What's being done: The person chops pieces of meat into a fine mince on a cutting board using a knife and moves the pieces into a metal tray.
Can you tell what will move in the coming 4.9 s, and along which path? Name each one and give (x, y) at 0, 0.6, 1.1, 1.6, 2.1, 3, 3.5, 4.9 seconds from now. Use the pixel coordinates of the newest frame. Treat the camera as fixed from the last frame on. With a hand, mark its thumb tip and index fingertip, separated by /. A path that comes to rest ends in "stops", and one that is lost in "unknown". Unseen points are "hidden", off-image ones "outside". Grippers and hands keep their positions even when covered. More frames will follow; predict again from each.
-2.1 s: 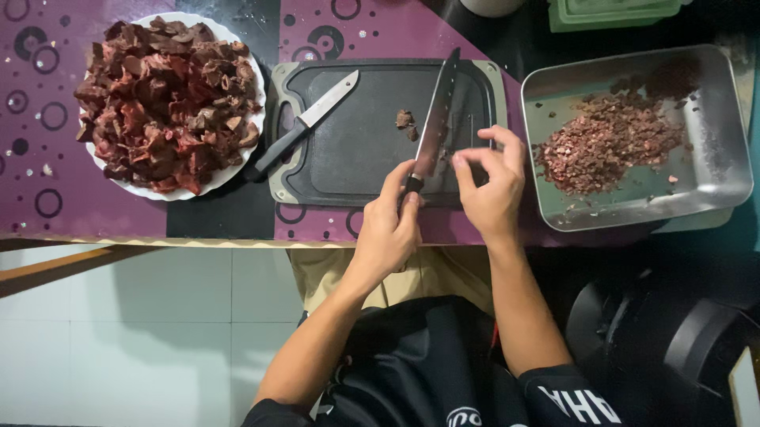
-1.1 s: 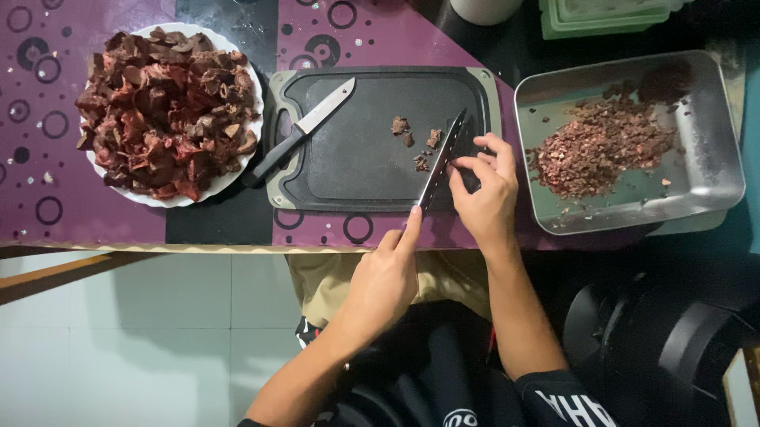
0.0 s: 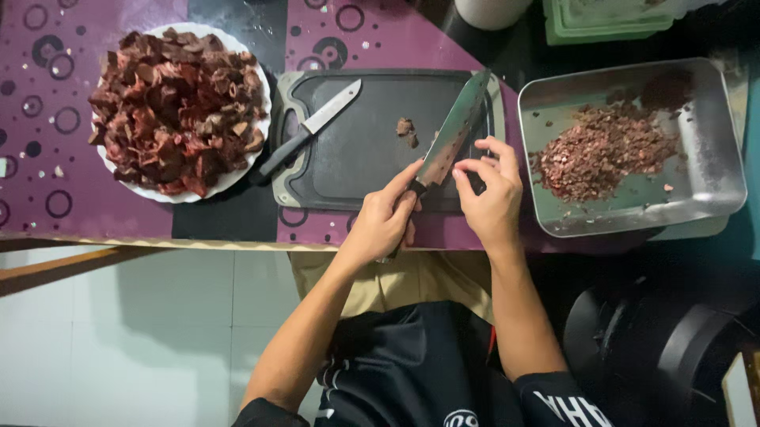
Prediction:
large kitchen knife with perforated blade and black handle: (441, 154) (444, 157) (443, 153) (443, 154) (448, 149) (404, 135) (409, 140) (438, 147)
left hand: (411, 197)/(423, 161) (412, 206)/(423, 166) (415, 201)/(423, 167) (414, 199)/(424, 162) (424, 200)/(428, 159) (392, 183)/(386, 146) (404, 193)/(384, 150) (420, 203)/(420, 156)
right hand: (455, 173)/(460, 165) (456, 173)/(459, 165) (458, 170)/(460, 164) (478, 173)/(459, 163) (475, 172)/(455, 163) (473, 173)/(452, 165) (464, 171)/(450, 157) (470, 170)/(455, 163)

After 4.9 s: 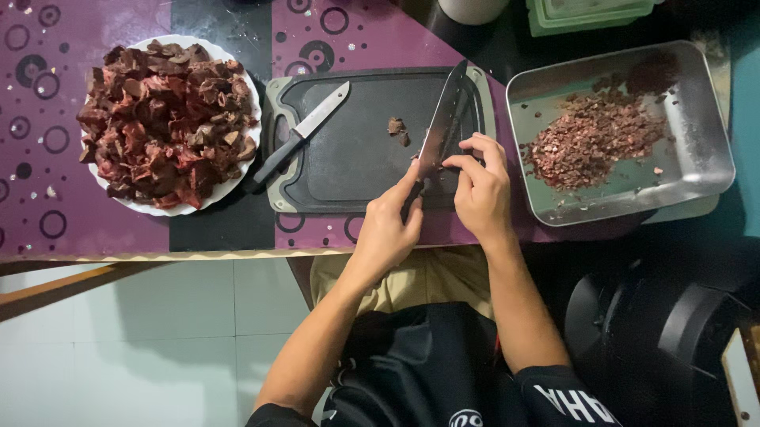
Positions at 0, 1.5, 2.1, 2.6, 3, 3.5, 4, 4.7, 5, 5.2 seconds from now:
large kitchen knife with perforated blade and black handle: (432, 147) (414, 163) (397, 158) (394, 176) (394, 177) (396, 176) (398, 178) (394, 176) (392, 177) (369, 169)
left hand: (417, 203)/(415, 157) (395, 220)/(397, 167) (390, 215)/(381, 166) (384, 223)/(378, 185) (387, 220)/(382, 183) (387, 221)/(381, 183) (389, 222)/(384, 185) (386, 222)/(379, 184) (383, 223)/(377, 185) (362, 219)/(352, 180)
right hand: (466, 168)/(450, 162) (460, 166)/(451, 152) (449, 167)/(441, 149) (453, 169)/(442, 153) (446, 172)/(441, 157) (444, 169)/(439, 154) (448, 169)/(441, 156) (459, 168)/(443, 150) stops

